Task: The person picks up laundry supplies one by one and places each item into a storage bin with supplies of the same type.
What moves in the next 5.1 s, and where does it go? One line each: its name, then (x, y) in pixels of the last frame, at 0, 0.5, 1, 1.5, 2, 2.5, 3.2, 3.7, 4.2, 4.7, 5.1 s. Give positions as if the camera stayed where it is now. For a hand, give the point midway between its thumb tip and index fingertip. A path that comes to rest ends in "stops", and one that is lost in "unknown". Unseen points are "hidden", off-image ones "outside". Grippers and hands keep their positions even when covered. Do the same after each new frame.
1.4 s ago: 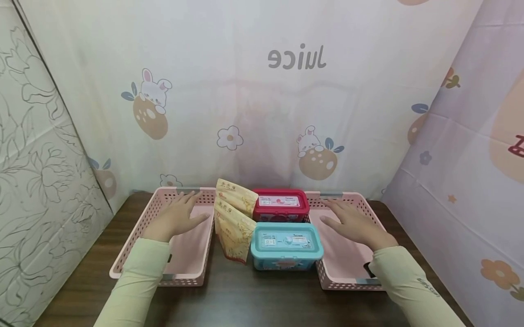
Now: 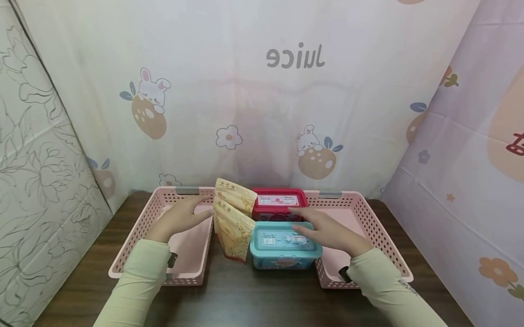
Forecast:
yellow laundry soap pouch: (233, 231) (233, 231) (233, 231) (233, 231) (233, 231) (233, 230) (233, 230) (233, 228) (234, 220) (234, 214) (233, 210)
left hand: (217, 204) (222, 207) (225, 209) (225, 213) (225, 213) (225, 215) (226, 214) (226, 213) (226, 201) (225, 195) (224, 191)
right hand: (299, 221) (288, 227) (274, 230) (260, 236) (256, 241) (255, 241) (254, 241) (254, 240) (255, 230) (256, 224) (257, 219)

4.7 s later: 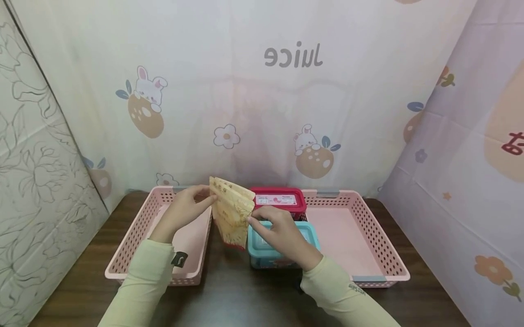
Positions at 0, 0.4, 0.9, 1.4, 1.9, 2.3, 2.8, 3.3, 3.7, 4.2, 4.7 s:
yellow laundry soap pouch: (232, 213) (230, 209) (230, 207) (231, 205) (230, 203) (228, 204) (224, 204) (220, 206) (212, 204) (204, 204) (188, 201)
left hand: (223, 194) (222, 191) (221, 190) (216, 188) (215, 189) (209, 189) (206, 190) (200, 191) (191, 190) (183, 190) (167, 187)
right hand: (254, 223) (255, 219) (256, 213) (262, 204) (264, 196) (261, 196) (260, 195) (255, 197) (247, 193) (239, 194) (224, 190)

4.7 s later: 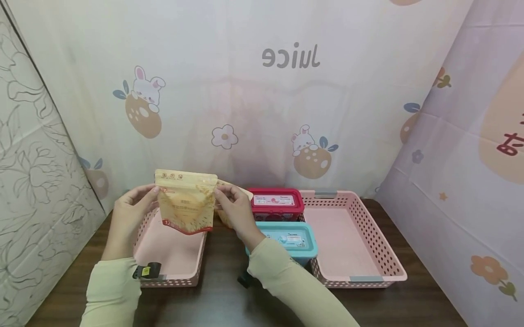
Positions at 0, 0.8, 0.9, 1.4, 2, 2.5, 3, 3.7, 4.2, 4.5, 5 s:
yellow laundry soap pouch: (186, 202) (174, 199) (175, 198) (176, 201) (176, 204) (174, 204) (175, 204) (176, 201) (183, 196) stops
left hand: (164, 188) (152, 185) (153, 185) (156, 189) (157, 193) (154, 194) (156, 194) (156, 195) (156, 196) (156, 196) (160, 195)
right hand: (221, 190) (206, 188) (206, 188) (205, 194) (204, 198) stops

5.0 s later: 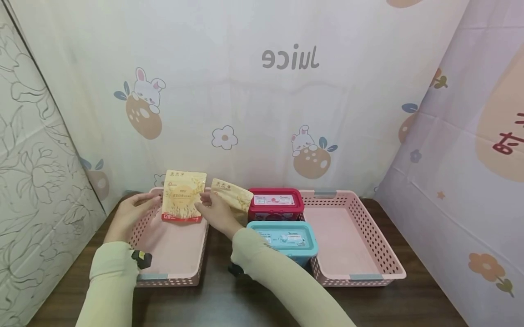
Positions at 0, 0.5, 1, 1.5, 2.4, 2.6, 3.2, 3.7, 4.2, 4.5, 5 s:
left hand: (161, 196) (168, 191) (182, 193) (193, 197) (209, 199) (212, 199) (216, 195) (216, 191) stops
right hand: (204, 199) (207, 197) (216, 199) (231, 201) (253, 206) (256, 207) (260, 209) (258, 207) stops

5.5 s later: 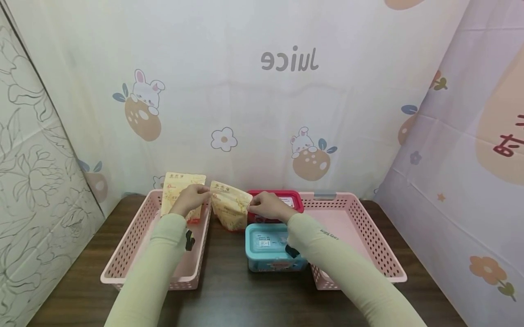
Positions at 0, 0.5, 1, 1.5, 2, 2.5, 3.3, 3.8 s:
yellow laundry soap pouch: (230, 205) (230, 205) (231, 203) (230, 195) (231, 189) (231, 188) (233, 191) (233, 192)
left hand: (217, 192) (217, 192) (217, 187) (216, 179) (216, 174) (215, 174) (214, 177) (214, 179)
right hand: (255, 212) (254, 210) (256, 208) (254, 201) (259, 193) (260, 189) (264, 183) (264, 182)

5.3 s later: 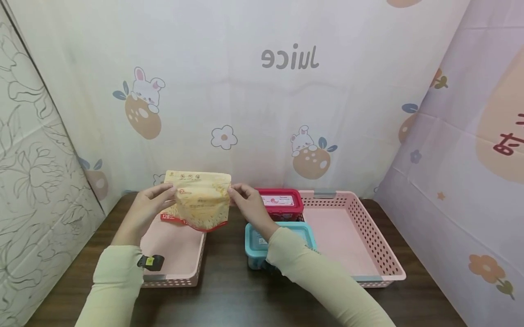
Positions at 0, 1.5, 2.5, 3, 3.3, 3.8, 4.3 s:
yellow laundry soap pouch: (201, 200) (174, 204) (169, 213) (167, 218) stops
left hand: (182, 188) (151, 193) (147, 201) (145, 207) (144, 210) stops
right hand: (234, 190) (203, 196) (198, 205) (196, 212) stops

